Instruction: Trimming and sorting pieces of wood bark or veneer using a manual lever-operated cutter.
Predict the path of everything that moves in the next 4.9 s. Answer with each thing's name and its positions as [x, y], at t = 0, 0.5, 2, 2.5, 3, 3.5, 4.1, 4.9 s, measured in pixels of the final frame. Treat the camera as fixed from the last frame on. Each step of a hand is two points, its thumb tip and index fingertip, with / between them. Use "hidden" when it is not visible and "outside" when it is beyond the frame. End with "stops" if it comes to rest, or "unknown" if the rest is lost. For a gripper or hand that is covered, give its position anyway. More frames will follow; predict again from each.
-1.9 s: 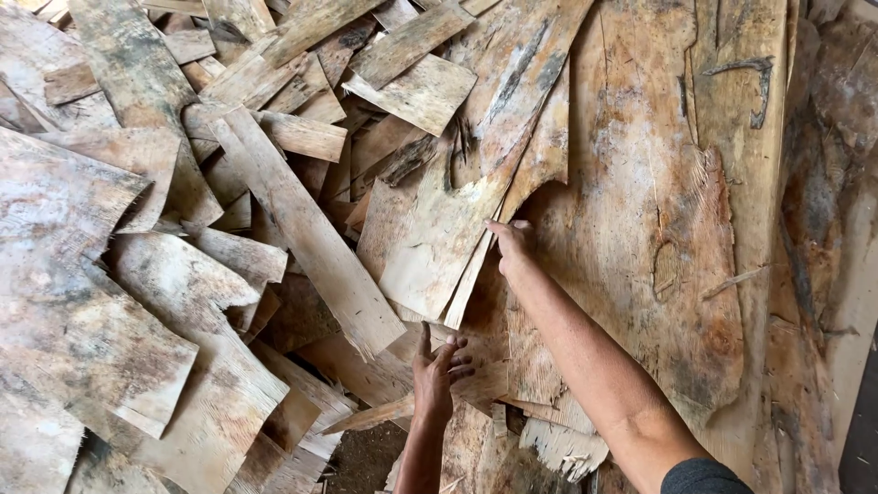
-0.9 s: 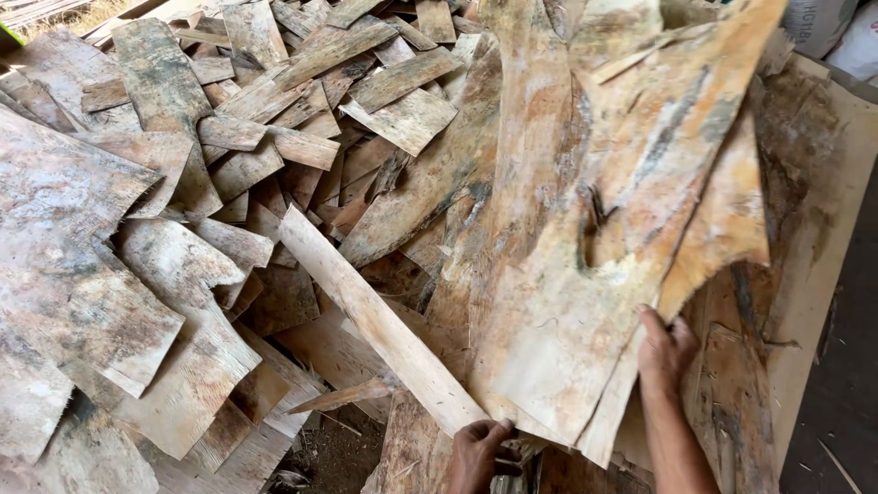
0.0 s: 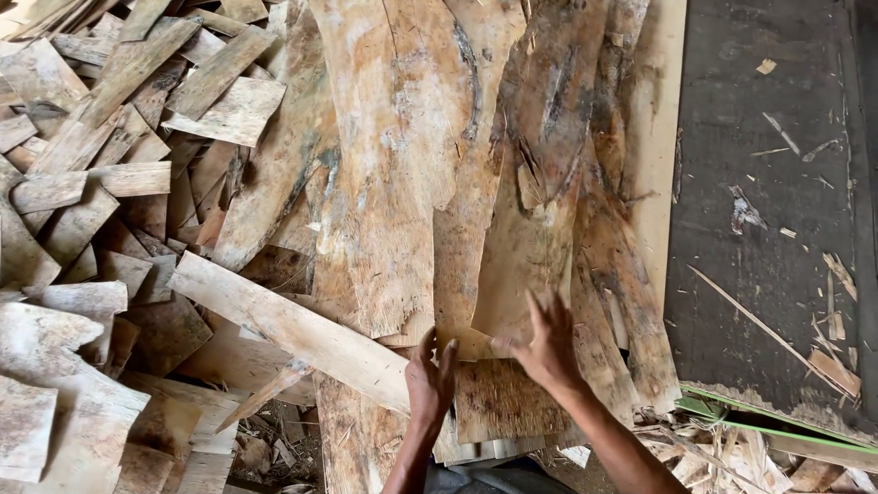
forked mottled veneer sheet: [542, 144] [504, 167] [501, 178] [568, 167] [666, 208] [712, 323] [707, 350] [715, 400]
long pale veneer strip: [295, 331] [276, 334] outside hidden hidden hidden hidden hidden
left hand: [454, 342]/[434, 326] [420, 343]/[403, 332] [378, 313]/[341, 301] [447, 309]/[421, 285] [586, 343]/[569, 318] [713, 413]/[700, 408] [624, 375]/[589, 348] [636, 428]/[615, 419]
right hand: [498, 337]/[532, 286] [486, 339]/[504, 294] [496, 352]/[512, 310] [514, 335]/[530, 302] [779, 427]/[787, 426] outside outside outside

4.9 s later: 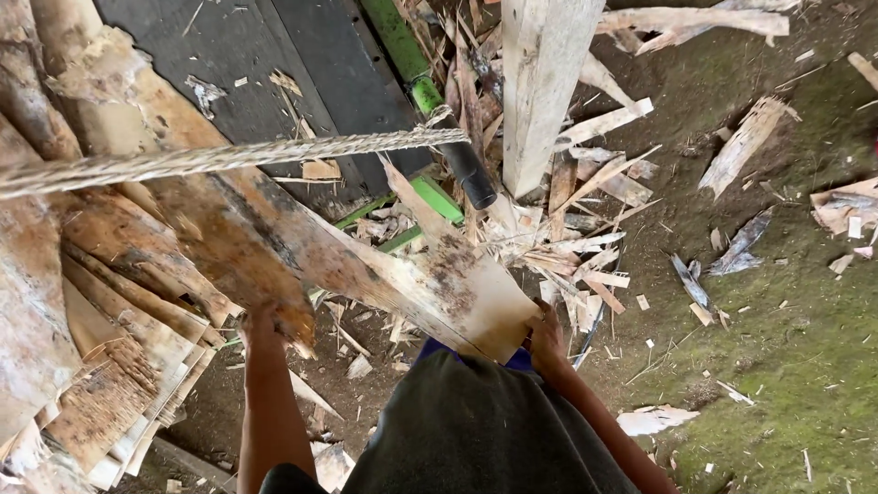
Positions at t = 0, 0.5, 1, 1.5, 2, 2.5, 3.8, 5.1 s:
forked mottled veneer sheet: [281, 233] [232, 179] [284, 137] [298, 131] [309, 132] [293, 131] [316, 131] [321, 131]
thin grey veneer sliver: hidden hidden hidden hidden hidden hidden [282, 109] [246, 146]
left hand: [272, 299]/[265, 303] [217, 242]/[196, 239] [351, 259]/[316, 263] [398, 258]/[389, 255] [311, 217]/[276, 228] [314, 190]/[279, 214] [318, 149]/[315, 154] [225, 184]/[221, 182]
right hand: [530, 321]/[521, 322] [518, 295]/[518, 275] [481, 285]/[474, 281] [484, 279]/[477, 279] [499, 266]/[489, 259] [510, 253]/[498, 240] [554, 233]/[552, 183] [583, 245]/[580, 221]

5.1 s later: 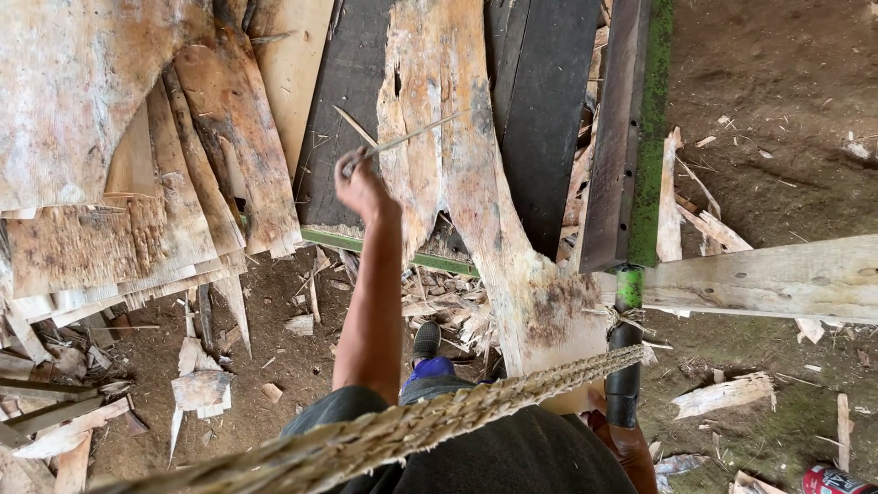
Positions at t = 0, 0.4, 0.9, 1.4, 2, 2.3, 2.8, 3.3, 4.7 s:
forked mottled veneer sheet: [460, 151] [445, 160] [440, 163] [459, 184] [488, 174] [486, 170] [513, 138] [515, 129] [522, 112]
green cutter lever with blade and black handle: [635, 172] [635, 172] [635, 172] [635, 172] [635, 172] [635, 172] [635, 172] [616, 191] [606, 203]
braided rope: [398, 428] [398, 428] [398, 428] [398, 428] [398, 428] [398, 428] [398, 428] [398, 428] [466, 420]
thin grey veneer sliver: [405, 137] [378, 326] hidden hidden hidden hidden hidden hidden hidden
left hand: [360, 155]/[358, 151] [338, 300]/[350, 294] [376, 251]/[379, 254] [412, 240]/[392, 237] [433, 198]/[431, 202] [480, 191]/[473, 180] [460, 179]/[461, 181] [470, 182]/[470, 172] [479, 164]/[477, 155]
right hand: [608, 432]/[617, 406] [602, 413]/[604, 400] [597, 409]/[592, 395] [621, 440]/[617, 404] [608, 415]/[610, 394] [588, 422]/[593, 398] [582, 421]/[607, 396] [577, 396]/[588, 356] [566, 383]/[594, 353]

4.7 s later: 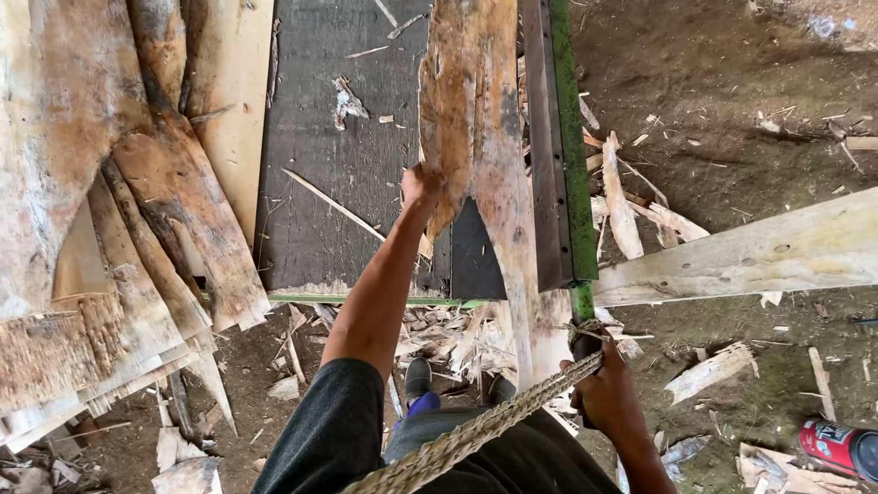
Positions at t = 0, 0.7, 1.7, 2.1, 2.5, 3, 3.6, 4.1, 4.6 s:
forked mottled veneer sheet: [473, 123] [482, 125] [477, 126] [452, 151] [454, 154] [448, 169] [436, 150] [450, 155] [499, 185]
braided rope: [480, 429] [463, 421] [456, 414] [444, 429] [316, 444] outside stops
left hand: [442, 178]/[438, 170] [449, 167]/[442, 160] [443, 163]/[439, 153] [415, 201]/[413, 202] [399, 216]/[382, 199] [507, 319]/[480, 273] [450, 279]/[446, 251] [433, 286]/[432, 245] [449, 313]/[449, 268]
right hand: [569, 369]/[589, 335] [562, 352]/[589, 324] [560, 358]/[568, 330] [571, 364]/[588, 335] [577, 363]/[588, 343] [575, 369]/[579, 348] [576, 377]/[581, 355] [569, 382]/[577, 355] [573, 381]/[586, 351]

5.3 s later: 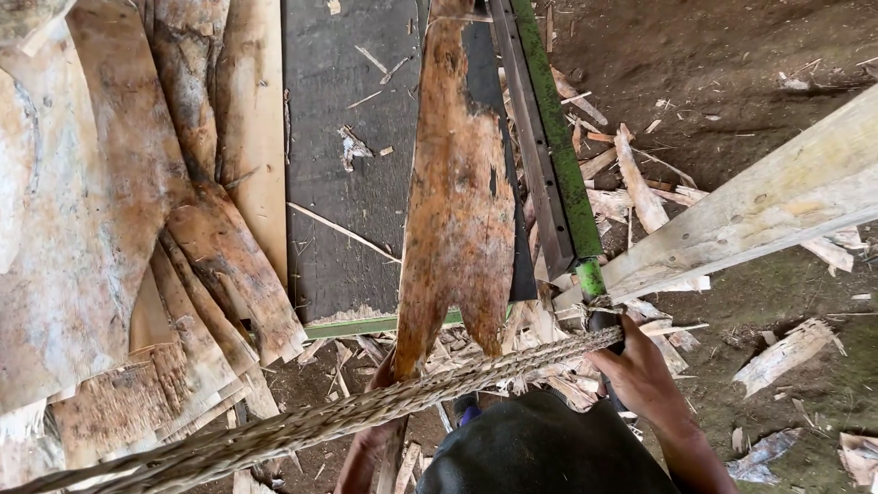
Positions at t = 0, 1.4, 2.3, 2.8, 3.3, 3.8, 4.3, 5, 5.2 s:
forked mottled veneer sheet: [460, 199] [341, 244] [317, 220] [440, 174] [477, 169] [469, 145] [474, 133] [474, 143] [477, 145]
green cutter lever with blade and black handle: [556, 172] [550, 169] [550, 169] [550, 169] [560, 179] [548, 182] [553, 190] [544, 203] [546, 205]
braided rope: [343, 414] [343, 414] [343, 414] [343, 414] [343, 414] [310, 437] [328, 437] [397, 441] [365, 446]
left hand: [394, 399]/[400, 358] [303, 346]/[274, 344] [259, 339]/[249, 341] [393, 256]/[401, 256] [435, 348]/[440, 342] [460, 292]/[463, 287] [464, 276]/[468, 275] stops
right hand: [591, 354]/[594, 338] [519, 361]/[519, 336] [408, 291]/[401, 282] [491, 316]/[500, 294] [641, 351]/[596, 331] [573, 361]/[595, 325] [583, 361]/[599, 337] [559, 358]/[573, 335] [556, 369]/[570, 343]

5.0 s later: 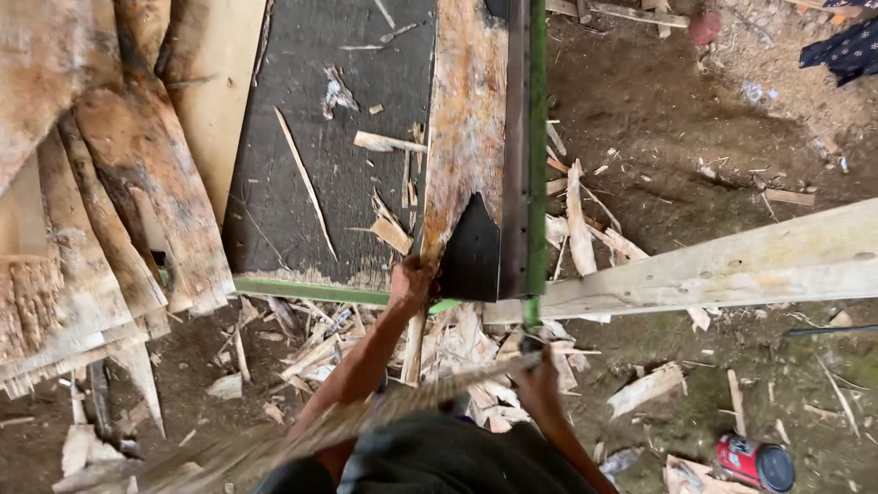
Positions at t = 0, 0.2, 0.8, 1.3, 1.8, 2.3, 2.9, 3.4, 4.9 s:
forked mottled veneer sheet: [466, 123] [470, 127] [455, 115] [465, 126] [502, 118] [490, 114] [433, 100] [230, 161] [320, 178]
green cutter lever with blade and black handle: [528, 199] [526, 202] [545, 181] [558, 189] [579, 170] [579, 170] [579, 170] [579, 170] [555, 189]
braided rope: [343, 425] [301, 428] [284, 411] [276, 393] [276, 393] [276, 393] [276, 393] [276, 393] [411, 413]
left hand: [433, 259]/[435, 259] [433, 264]/[435, 261] [409, 265]/[410, 256] [411, 258]/[418, 256] [477, 275]/[476, 261] [495, 230]/[481, 212] [442, 147]/[445, 141] [282, 191]/[279, 181] [384, 206]/[387, 207]
right hand: [515, 355]/[530, 334] [507, 365]/[522, 341] [540, 360]/[554, 339] [548, 355]/[561, 336] [483, 343]/[478, 316] [502, 359]/[501, 336] [531, 393]/[526, 377] [559, 346]/[547, 344] [552, 341]/[566, 311]

